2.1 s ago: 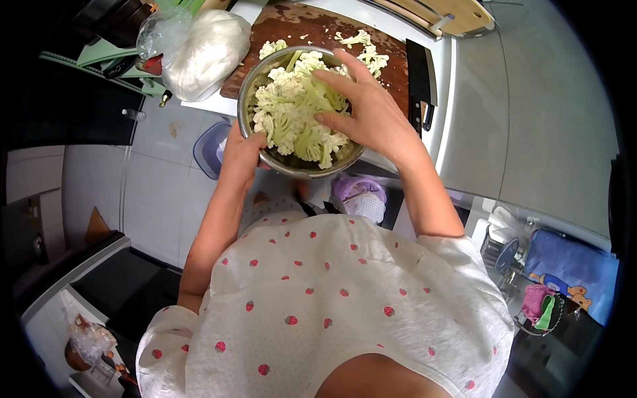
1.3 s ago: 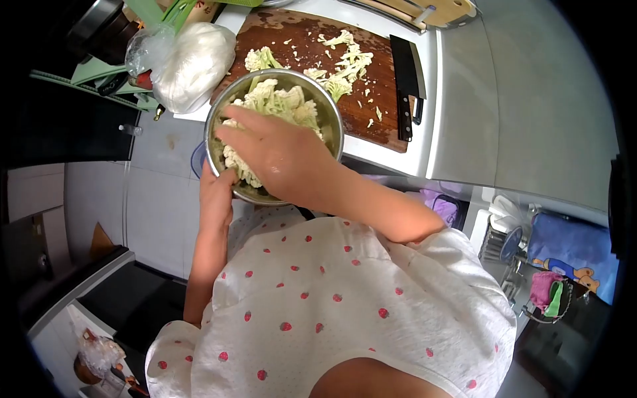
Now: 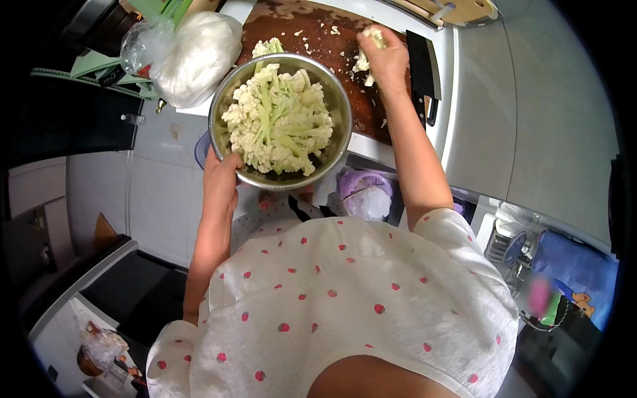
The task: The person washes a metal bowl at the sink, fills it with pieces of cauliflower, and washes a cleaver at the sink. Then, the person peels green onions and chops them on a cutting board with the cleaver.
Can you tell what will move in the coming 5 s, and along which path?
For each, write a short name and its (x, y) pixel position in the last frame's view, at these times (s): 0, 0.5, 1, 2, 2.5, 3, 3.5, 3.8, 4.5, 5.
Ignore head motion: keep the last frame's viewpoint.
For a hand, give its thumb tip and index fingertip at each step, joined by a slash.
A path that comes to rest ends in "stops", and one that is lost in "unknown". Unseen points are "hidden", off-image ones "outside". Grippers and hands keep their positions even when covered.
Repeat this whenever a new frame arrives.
metal bowl of cauliflower: (280, 121) (275, 132) (252, 155) (251, 149) (255, 143) (263, 145) (252, 157) (249, 157) (248, 153) (255, 154)
handful of cauliflower florets: (267, 48) (267, 48) (267, 48) (267, 54) (299, 42) hidden hidden hidden hidden hidden
small cauliflower scraps: hidden hidden hidden hidden hidden (303, 60) (303, 60) (303, 60) (314, 66) (320, 69)
left hand: (239, 159)/(235, 133) (233, 171)/(229, 143) (214, 195)/(210, 168) (220, 195)/(210, 167) (220, 188)/(214, 159) (225, 187)/(218, 153) (221, 204)/(209, 174) (221, 205)/(208, 176) (220, 201)/(208, 175) (223, 198)/(214, 170)
right hand: (357, 37)/(367, 32) (338, 84)/(335, 65) (327, 112)/(336, 101) (263, 53)/(281, 26) (304, 51)/(305, 39) (242, 153)/(229, 124) (342, 65)/(353, 51) (328, 26)/(328, 20) (302, 65)/(308, 62) (323, 53)/(325, 42)

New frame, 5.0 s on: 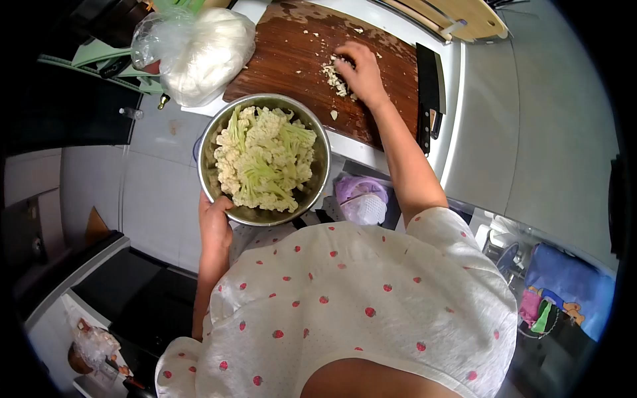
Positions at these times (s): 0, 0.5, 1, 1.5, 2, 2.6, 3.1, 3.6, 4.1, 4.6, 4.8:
metal bowl of cauliflower: (264, 159) (275, 159) (276, 166) (309, 170) (296, 194) (317, 233) (408, 292) (436, 320) (413, 347) (384, 397) outside
left hand: (229, 203)/(220, 173) (233, 199)/(226, 172) (235, 202)/(227, 171) (258, 197)/(251, 163) (250, 207)/(248, 173) (265, 216)/(275, 188) (347, 260)/(360, 235) (396, 292)/(405, 273) (392, 312)/(405, 299) (381, 365)/(391, 358) (363, 388)/(371, 385)
right hand: (337, 62)/(339, 51) (318, 103)/(328, 75) (346, 58)/(350, 66) (296, 136)/(304, 132) (310, 177)/(304, 167) (336, 221)/(340, 210) (416, 268)/(433, 259) (437, 327)/(447, 320) (419, 359)/(436, 358) outside outside

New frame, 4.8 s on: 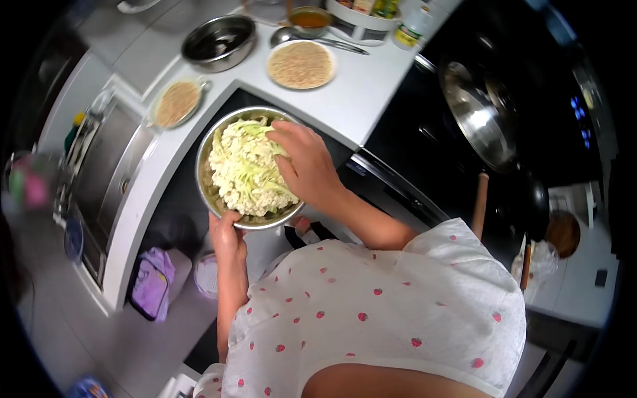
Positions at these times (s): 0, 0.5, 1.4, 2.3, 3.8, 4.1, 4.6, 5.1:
metal bowl of cauliflower: (255, 167) (368, 94) (357, 68) stops
left hand: (237, 213)/(224, 191) (352, 104)/(349, 95) (251, 125)/(263, 121) outside outside outside stops
right hand: (282, 157)/(273, 136) (367, 113)/(364, 95) (269, 66)/(263, 60) outside outside outside outside outside

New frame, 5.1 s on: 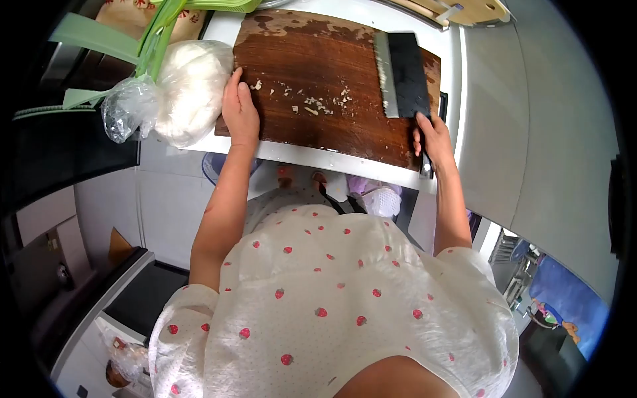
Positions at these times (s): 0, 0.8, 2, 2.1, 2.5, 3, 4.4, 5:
black cleaver: (405, 85) (424, 130) (355, 186) (382, 218) (444, 315) (487, 298) (498, 325) (506, 323)
small cauliflower scraps: (313, 102) (313, 102) hidden hidden hidden (480, 275) hidden hidden
left hand: (243, 83)/(242, 69) (243, 83)/(244, 69) (351, 153)/(364, 136) (383, 193)/(394, 176) (451, 285)/(456, 276) (491, 258)/(493, 252) (469, 260)/(462, 258) (490, 319)/(487, 316)
right hand: (417, 114)/(416, 121) (415, 156)/(412, 163) (334, 210)/(332, 217) (353, 238)/(349, 243) (412, 309)/(407, 311) (461, 292)/(458, 294) (472, 317)/(468, 316) (495, 313)/(491, 307)

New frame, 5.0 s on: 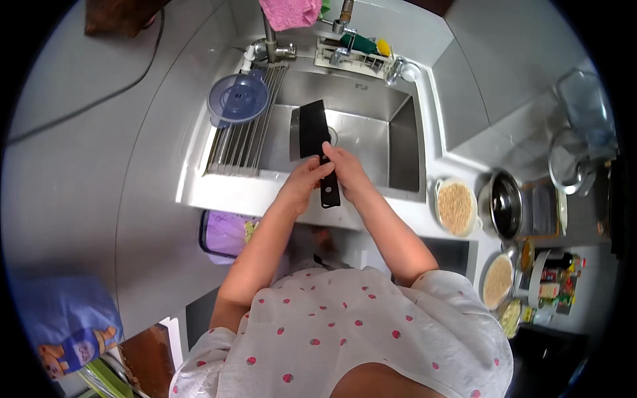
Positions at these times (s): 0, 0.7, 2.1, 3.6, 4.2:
black cleaver: (315, 139) (311, 95) (319, 109) (316, 106) (308, 107)
left hand: (331, 163)/(331, 165) (330, 95)/(332, 102) (342, 110)/(345, 113) (321, 109)/(330, 112) (332, 107)/(328, 114)
right hand: (325, 143)/(318, 153) (292, 55)/(289, 48) (318, 77)/(315, 82) (310, 76)/(316, 84) (285, 57)/(288, 48)

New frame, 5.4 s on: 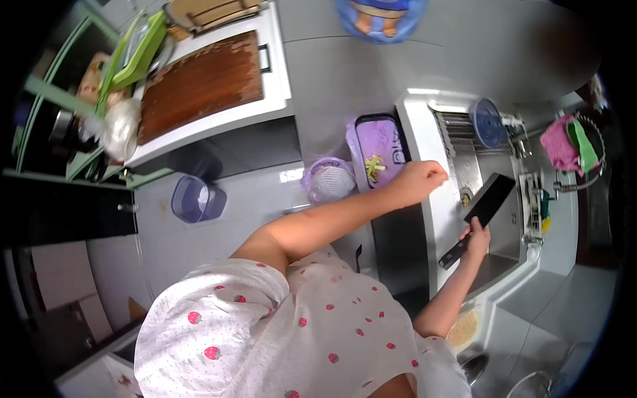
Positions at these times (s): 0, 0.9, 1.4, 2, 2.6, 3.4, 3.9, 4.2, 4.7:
black cleaver: (486, 206) (168, 92) (189, 58) (201, 51) (166, 55) stops
large green onion: hidden (113, 68) (113, 68) (118, 55) (103, 61) (175, 57) (179, 74) (180, 77) (182, 79)
left hand: (443, 179)/(442, 178) (129, 113)/(135, 109) (100, 72)/(104, 66) (121, 57)/(116, 56) (104, 63)/(102, 59) (155, 65)/(164, 60) (164, 78)/(168, 74) (163, 82)/(167, 78) (172, 94)/(173, 81)
right hand: (475, 215)/(472, 220) (201, 121)/(202, 101) (212, 79)/(215, 62) (217, 76)/(221, 59) (172, 58)/(183, 49) (189, 32)/(191, 38) (176, 62)/(181, 63) (182, 66)/(183, 69) (188, 75)/(186, 79)

